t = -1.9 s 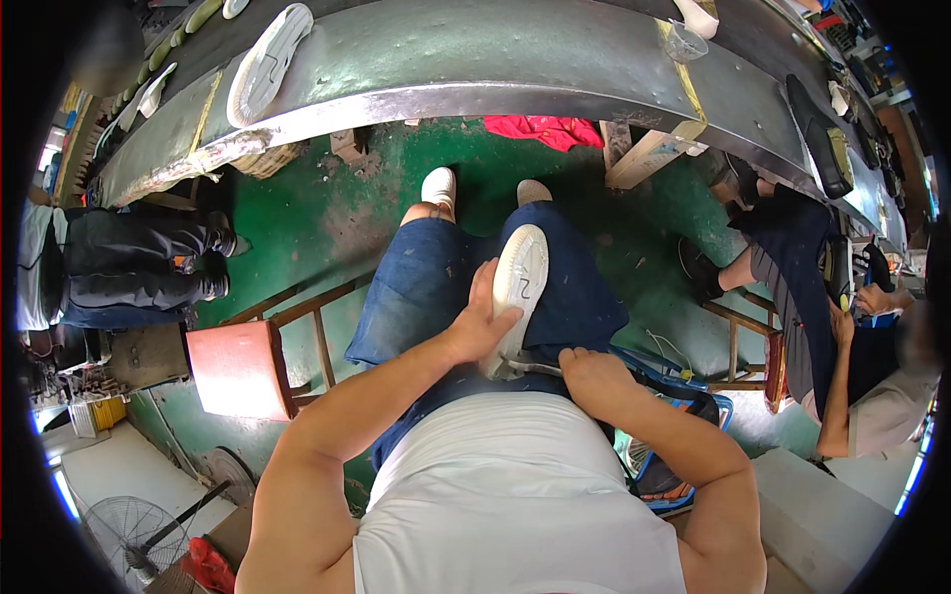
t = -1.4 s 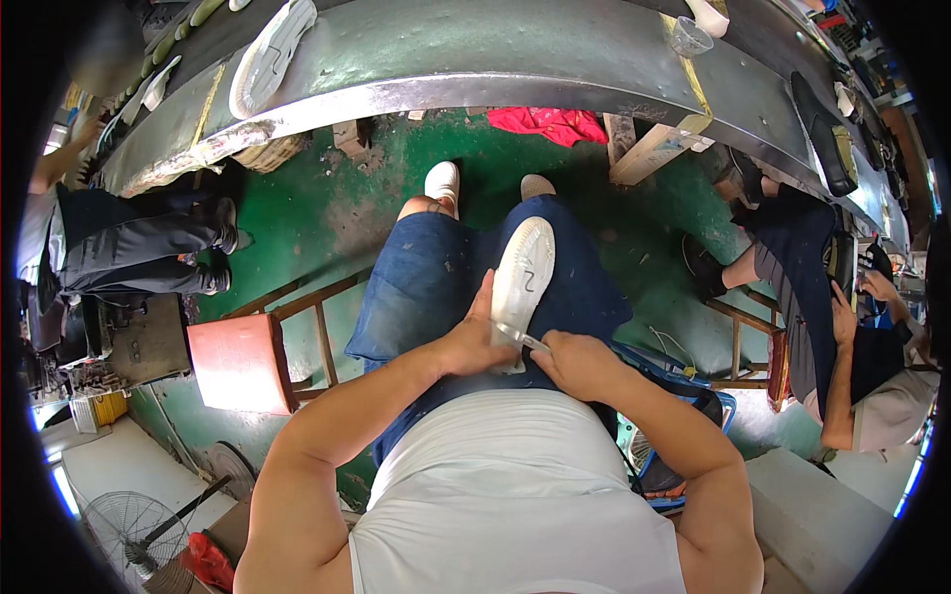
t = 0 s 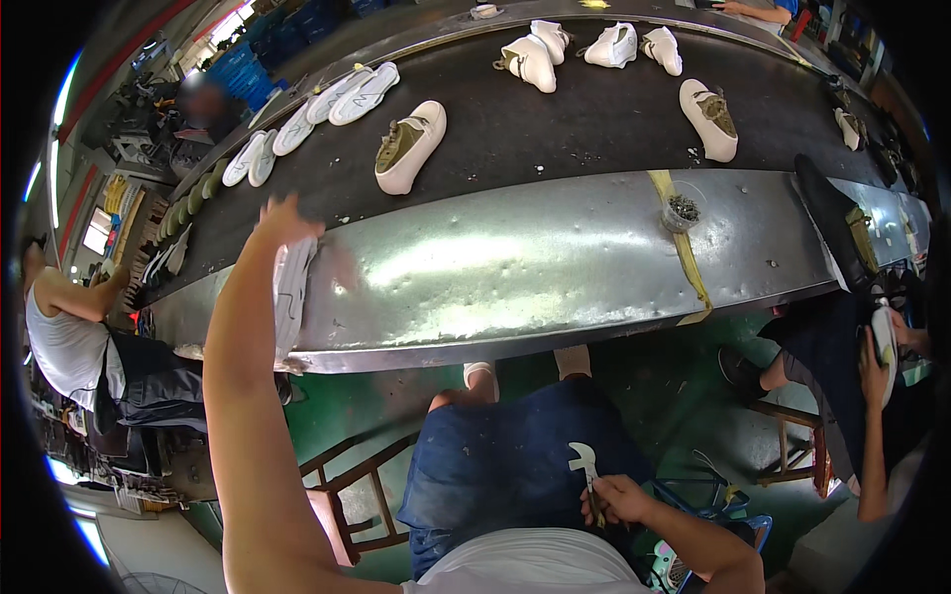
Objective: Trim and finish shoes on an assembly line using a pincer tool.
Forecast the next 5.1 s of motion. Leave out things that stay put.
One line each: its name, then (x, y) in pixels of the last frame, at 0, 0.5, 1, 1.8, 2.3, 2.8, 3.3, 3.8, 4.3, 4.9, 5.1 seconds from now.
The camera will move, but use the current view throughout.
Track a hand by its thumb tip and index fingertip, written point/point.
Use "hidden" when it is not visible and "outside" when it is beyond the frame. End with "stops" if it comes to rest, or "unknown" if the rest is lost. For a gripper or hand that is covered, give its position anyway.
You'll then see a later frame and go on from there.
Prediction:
metal lasting pincers: (588, 478) (590, 482) (556, 506) (540, 483) (526, 481) (522, 458) (525, 462) (562, 440) (590, 491) (552, 495) (543, 503)
white loafer on a last: (293, 290) (385, 426) (506, 492) (507, 486) (502, 488) (507, 480) (511, 485) (531, 473) (547, 470) (542, 475) (540, 476)
left hand: (308, 218)/(297, 195) (344, 391)/(359, 351) (505, 478)/(500, 435) (489, 459)/(489, 433) (480, 466)/(481, 443) (484, 447)/(487, 426) (483, 469)/(488, 422) (506, 489)/(521, 458) (532, 517)/(523, 465) (513, 521)/(529, 471) (506, 480)/(532, 465)
right hand: (595, 480)/(583, 499) (592, 487)/(585, 501) (559, 540)/(558, 526) (535, 499)/(542, 503) (538, 504)/(549, 491) (526, 497)/(533, 497) (519, 486)/(543, 479) (546, 471)/(558, 460) (599, 523)/(606, 507) (577, 507)/(574, 490) (573, 527)/(582, 516)

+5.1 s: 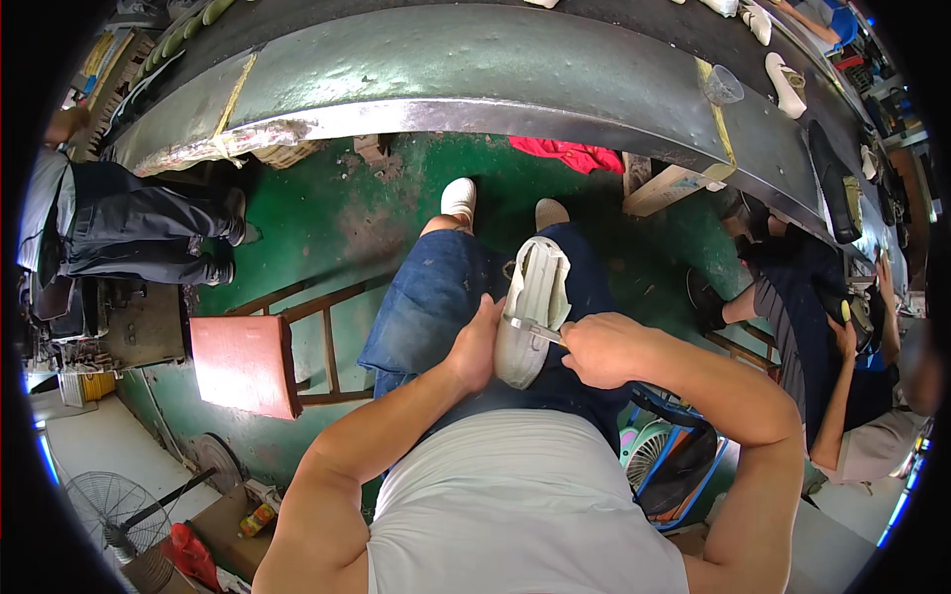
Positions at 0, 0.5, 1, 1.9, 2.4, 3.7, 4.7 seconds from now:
metal lasting pincers: (544, 333) (545, 333) (567, 302) (556, 268) (568, 321) (566, 320) (555, 310)
left hand: (504, 300)/(528, 295) (494, 288)/(508, 291) (526, 315)/(525, 273) (508, 319)/(490, 297) (529, 360)/(505, 288) (512, 290)/(514, 291) (514, 272)/(538, 278)
right hand: (575, 365)/(582, 355) (570, 360)/(572, 332) (584, 325)/(592, 320) (567, 291)/(568, 307) (575, 333)/(569, 351) (572, 352)/(575, 350) (563, 336)/(576, 336)

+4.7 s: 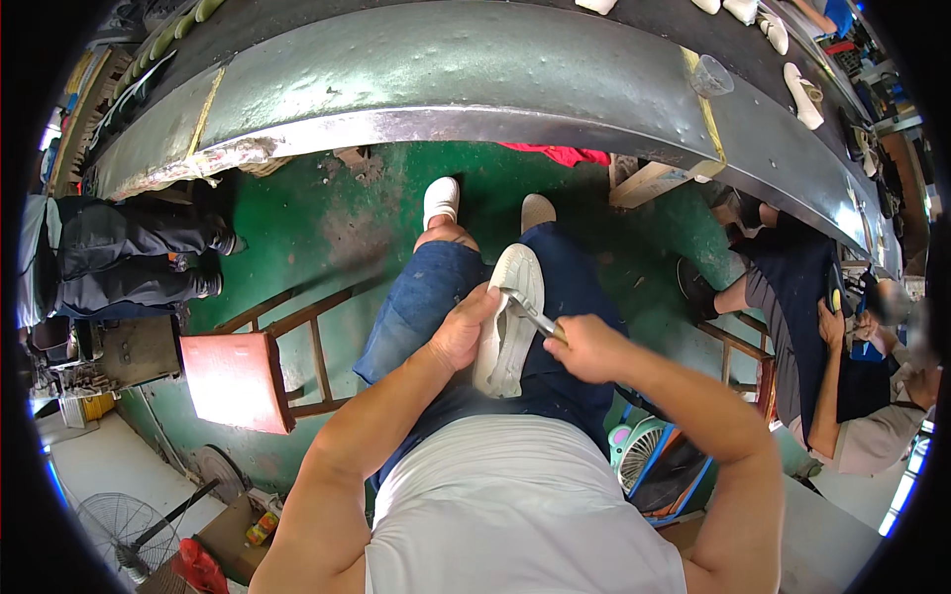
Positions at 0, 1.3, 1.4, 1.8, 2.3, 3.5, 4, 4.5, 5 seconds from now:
metal lasting pincers: (536, 318) (566, 336) (583, 334) (561, 263) (553, 349) (560, 382) (540, 352) (577, 316) (584, 321)
white loafer on a last: (508, 321) (516, 318) (516, 316) (517, 320) (521, 319) (531, 315) (526, 313) (515, 314) (498, 149)
left hand: (492, 281)/(517, 285) (534, 286)/(532, 283) (536, 284)/(530, 281) (538, 295)/(526, 290) (547, 299)/(545, 293) (534, 339)/(500, 276) (520, 373)/(483, 294) (528, 313)/(500, 277) (444, 138)/(497, 130)
right hand: (545, 344)/(559, 343) (566, 352)/(552, 362) (585, 349)/(574, 359) (568, 284)/(573, 302) (579, 369)/(584, 362) (570, 404)/(584, 399) (551, 367)/(564, 365) (573, 336)/(571, 347) (587, 325)/(576, 340)

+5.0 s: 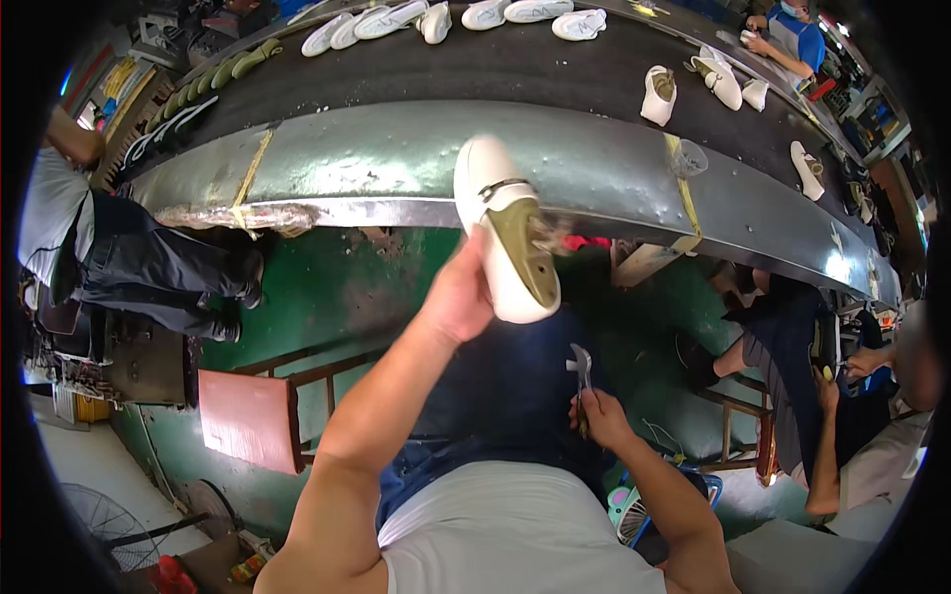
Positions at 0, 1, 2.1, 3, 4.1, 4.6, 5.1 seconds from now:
metal lasting pincers: (582, 380) (586, 374) (596, 351) (558, 396) (602, 380) (591, 438) (573, 446)
white loafer on a last: (507, 229) (499, 213) (532, 384) (528, 383) (527, 378) (530, 438) (537, 427)
left hand: (464, 218)/(507, 213) (465, 203)/(510, 204) (543, 385)/(528, 324) (536, 390)/(526, 313) (528, 410)/(514, 316) (521, 460)/(537, 398) (523, 446)/(543, 407)
right hand: (585, 383)/(575, 398) (588, 382)/(578, 399) (584, 386)/(578, 383) (560, 436)/(549, 418) (579, 418)/(580, 399) (532, 481)/(557, 428) (530, 460)/(562, 421)

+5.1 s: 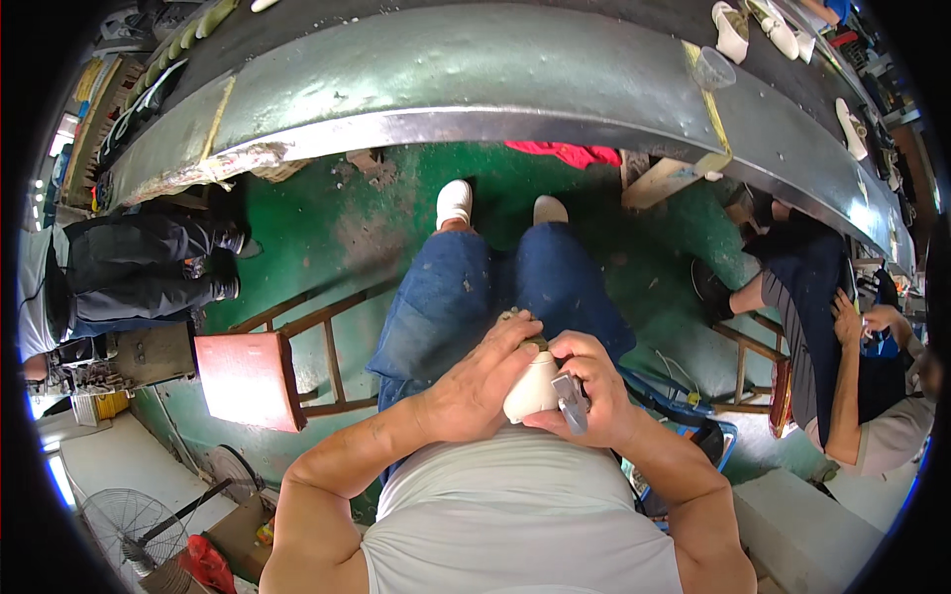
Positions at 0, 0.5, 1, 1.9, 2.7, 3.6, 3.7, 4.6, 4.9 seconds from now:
metal lasting pincers: (572, 402) (623, 189) (621, 72) (627, 137) (608, 91) (572, 326) (586, 327) (552, 322) (530, 285)
white loafer on a last: (530, 380) (466, 196) outside outside stops
white loafer on a last: outside outside outside outside outside (383, 92) (419, 145) (493, 328) (489, 315)
white loafer on a last: outside outside outside outside outside (314, 68) stops
left hand: (519, 398)/(537, 356) (453, 236)/(439, 112) outside outside outside (432, 26)/(406, 24) (439, 72)/(429, 58) (495, 292)/(500, 251) (487, 261)/(493, 238)
right hand: (524, 417)/(559, 373) (632, 206)/(653, 165) (639, 78)/(649, 55) (648, 94)/(646, 63) (626, 83)/(636, 55) (568, 366)/(569, 349) (577, 367)/(572, 349) (549, 349)/(541, 360) (521, 312)/(531, 309)

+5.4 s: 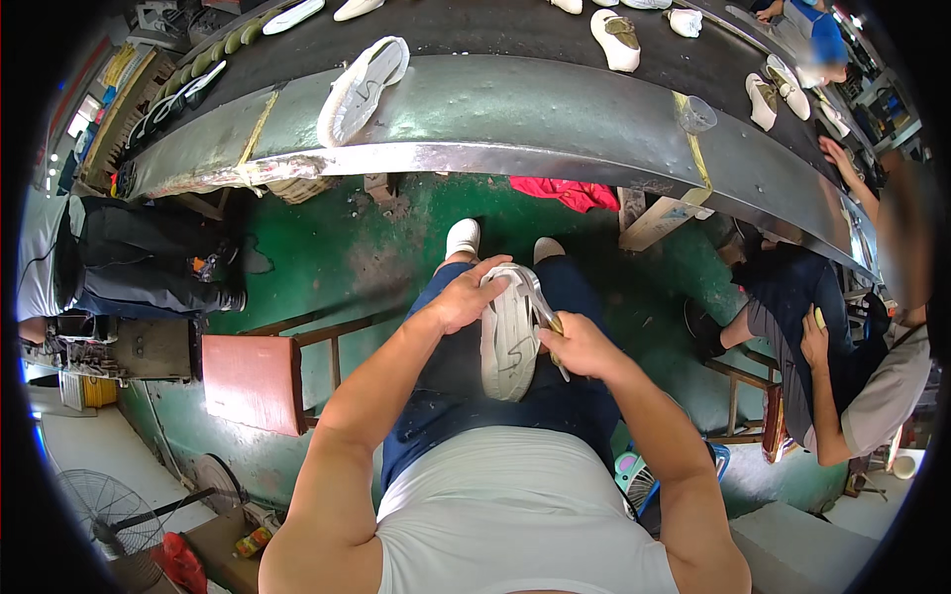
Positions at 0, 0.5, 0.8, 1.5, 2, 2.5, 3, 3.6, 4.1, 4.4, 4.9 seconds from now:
metal lasting pincers: (547, 312) (555, 314) (546, 307) (544, 315) (556, 404) stops
white loafer on a last: (508, 333) (513, 331) (511, 330) (502, 333) (520, 318) (500, 292) (502, 309) (506, 306) (533, 283) (537, 274) (527, 333)
left hand: (507, 281)/(512, 261) (513, 283)/(516, 259) (500, 298)/(510, 262) (495, 294)/(492, 264) (511, 345)/(535, 299) (473, 288)/(465, 251) (490, 273)/(483, 275) (502, 272)/(489, 273) (553, 326)/(532, 235) (548, 305)/(575, 256) (502, 380)/(493, 345)
right hand: (541, 333)/(548, 340) (552, 324)/(547, 335) (541, 322)/(552, 330) (536, 350)/(541, 338) (573, 302)/(533, 310) (521, 290)/(526, 247) (515, 267)/(494, 278) (531, 263)/(514, 269) (541, 232)/(513, 251) (550, 221)/(515, 241) (588, 429)/(583, 393)

